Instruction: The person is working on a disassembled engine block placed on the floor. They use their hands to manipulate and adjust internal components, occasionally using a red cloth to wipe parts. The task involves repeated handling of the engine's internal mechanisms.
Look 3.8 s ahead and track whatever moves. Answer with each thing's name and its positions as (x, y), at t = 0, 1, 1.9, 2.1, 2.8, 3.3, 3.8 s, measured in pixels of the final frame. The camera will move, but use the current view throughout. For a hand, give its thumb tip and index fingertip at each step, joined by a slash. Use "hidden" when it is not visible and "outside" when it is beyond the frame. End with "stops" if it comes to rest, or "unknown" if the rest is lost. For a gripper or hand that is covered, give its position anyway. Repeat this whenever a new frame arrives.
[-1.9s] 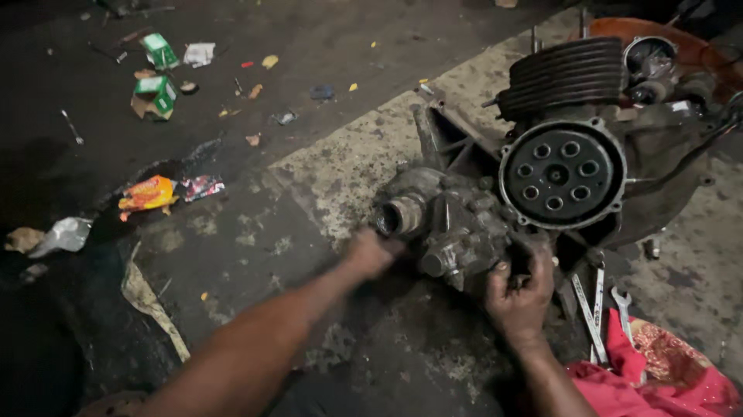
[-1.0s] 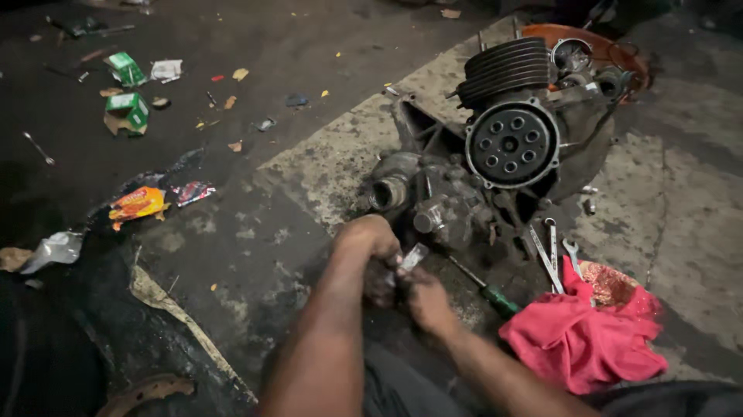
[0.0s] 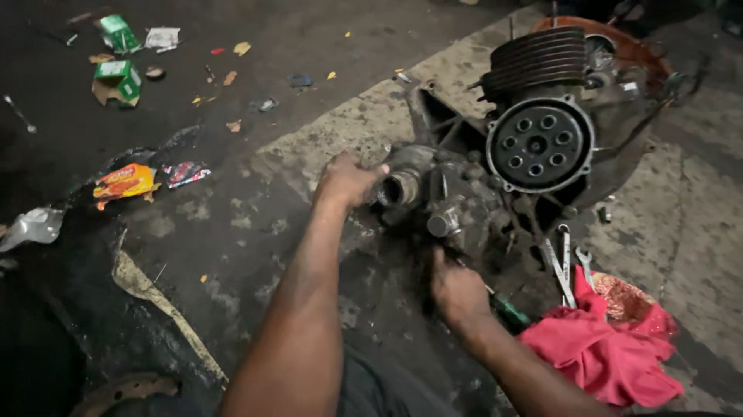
small flat metal scraper: (446, 254) hidden hidden hidden hidden hidden (413, 236)
left hand: (386, 169)/(359, 164) (377, 230)/(382, 230) (386, 222)/(383, 228) (381, 228)/(367, 229) (388, 223)/(385, 232) (402, 230)/(390, 241) (409, 221)/(395, 228)
right hand: (442, 274)/(439, 245) (400, 256)/(393, 256) (407, 247)/(396, 254) (402, 249)/(393, 254) (395, 242)/(396, 241) (404, 250)/(405, 247) (413, 247)/(411, 258)

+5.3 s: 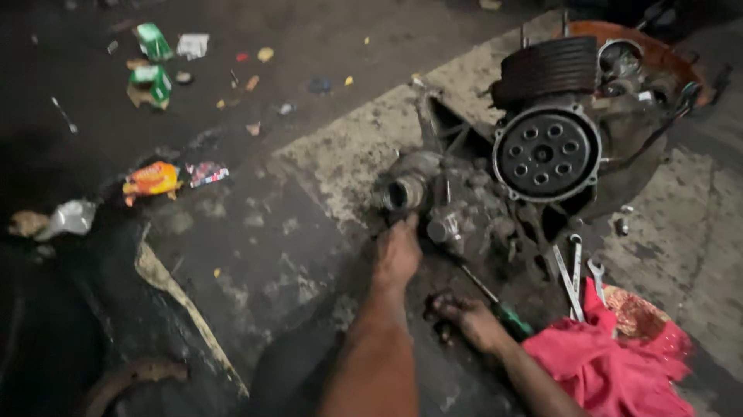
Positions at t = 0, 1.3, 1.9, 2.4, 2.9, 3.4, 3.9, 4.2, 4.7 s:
left hand: (413, 230)/(414, 234) (420, 199)/(427, 198) (405, 191)/(407, 185) (392, 108)/(395, 129) (367, 149)/(363, 161) (387, 151)/(374, 150) (390, 158)/(376, 159) (393, 160)/(376, 158) (418, 199)/(382, 176)
right hand: (441, 306)/(434, 309) (443, 309)/(436, 309) (448, 301)/(445, 293) (448, 99)/(440, 88) (447, 143)/(439, 145) (444, 176)/(441, 177) (446, 166)/(443, 161) (446, 168)/(433, 162) (442, 174)/(400, 162)

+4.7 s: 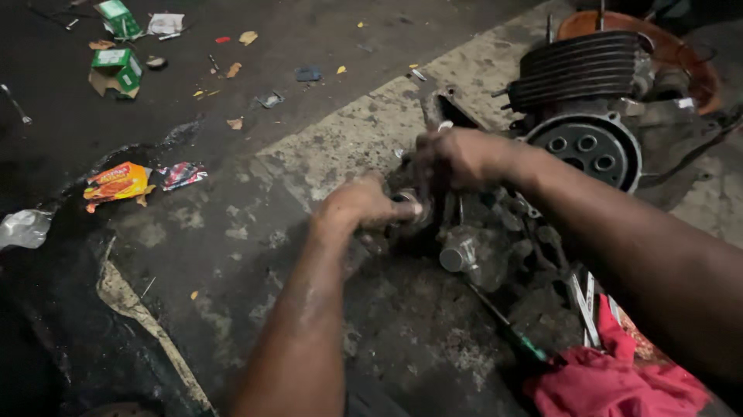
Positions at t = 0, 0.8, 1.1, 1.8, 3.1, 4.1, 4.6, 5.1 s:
small flat metal scraper: (441, 131) (448, 147) (448, 156) (461, 158) hidden hidden hidden hidden
left hand: (420, 211)/(379, 182) (405, 193)/(376, 195) (401, 190)/(372, 199) (403, 234)/(362, 204) (382, 200)/(356, 192) (407, 169)/(392, 141) (421, 240)/(420, 204) (425, 198)/(413, 153)
right hand: (447, 184)/(400, 169) (441, 182)/(411, 167) (444, 200)/(416, 178) (446, 203)/(429, 180) (423, 163)/(400, 148) (473, 163)/(470, 130) (489, 194)/(486, 185) (470, 202)/(472, 198)

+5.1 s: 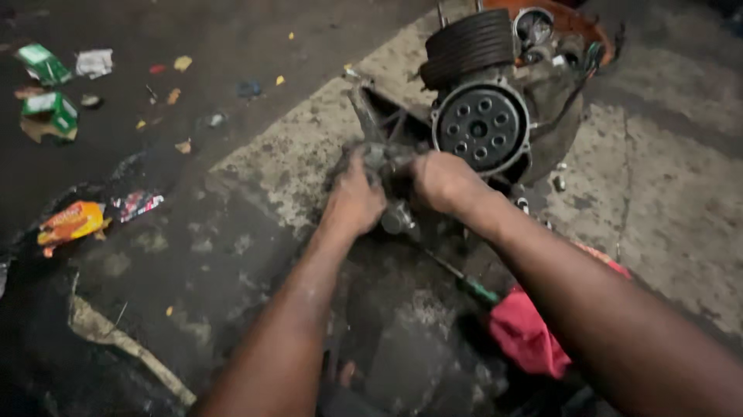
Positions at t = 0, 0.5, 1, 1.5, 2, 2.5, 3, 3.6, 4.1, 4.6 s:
small flat metal scraper: hidden (390, 127) hidden hidden hidden hidden hidden hidden hidden (414, 137)
left hand: (375, 186)/(358, 150) (321, 160)/(294, 131) (393, 192)/(379, 171) (377, 191)/(368, 157) (384, 194)/(379, 177) (397, 200)/(387, 189) (399, 198)/(389, 188) (386, 200)/(376, 178) (380, 196)/(371, 176) (378, 192)/(366, 176)
right hand: (415, 183)/(416, 179) (402, 173)/(392, 169) (457, 183)/(436, 160) (433, 240)/(421, 207) (428, 237)/(425, 217) (443, 242)/(447, 237) (425, 228)/(436, 229) (460, 271)/(463, 273) (464, 191)/(457, 168) (423, 144)/(421, 142)

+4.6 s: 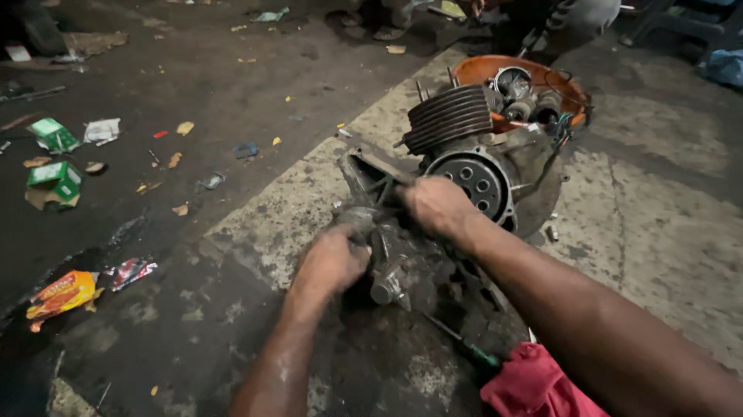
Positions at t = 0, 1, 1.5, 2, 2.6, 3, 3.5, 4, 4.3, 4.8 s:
small flat metal scraper: (401, 191) (384, 193) hidden hidden hidden hidden hidden hidden (490, 254) (482, 252)
left hand: (365, 251)/(353, 234) (364, 243)/(352, 232) (335, 202)/(327, 200) (378, 218)/(381, 219) (408, 232)/(405, 224) (417, 244)/(411, 236) (414, 241)/(405, 234) (409, 242)/(400, 237) stops
right hand: (410, 198)/(409, 195) (399, 207)/(390, 200) (403, 185)/(397, 177) (392, 269)/(392, 243) (525, 264)/(522, 246) (507, 257)/(512, 248) (480, 284)/(481, 274) (502, 274)/(502, 261) (507, 282)/(497, 256) (460, 277)/(464, 273)

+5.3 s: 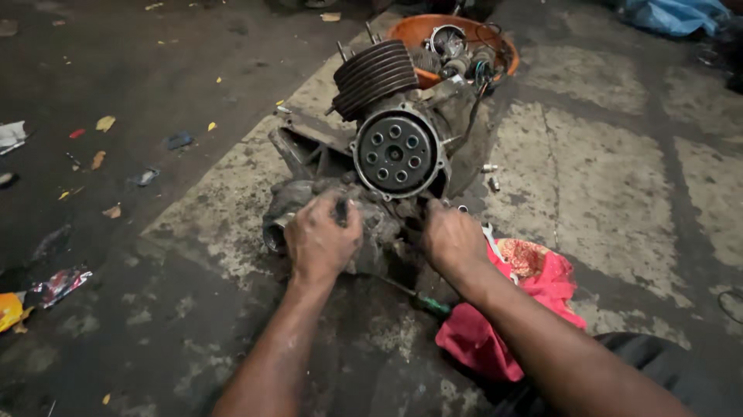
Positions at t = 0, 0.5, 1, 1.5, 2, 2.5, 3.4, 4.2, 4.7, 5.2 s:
small flat metal scraper: (425, 204) hidden hidden hidden hidden hidden (419, 221) (422, 228) (412, 218) (402, 208)
left hand: (350, 203)/(339, 196) (354, 206)/(341, 196) (354, 205)/(341, 197) (353, 204)/(337, 195) (349, 200)/(333, 206) (344, 209)/(330, 210) (352, 211)/(335, 195) (356, 209)/(335, 191) (351, 209)/(335, 202) (351, 209)/(333, 193)
right hand: (434, 215)/(435, 220) (473, 213)/(461, 188) (481, 191)/(459, 173) (460, 198)/(430, 179) (416, 199)/(421, 199) (404, 194)/(408, 202) (414, 232)/(420, 239) (424, 241)/(415, 243) (407, 225)/(399, 227) (412, 213)/(407, 224)

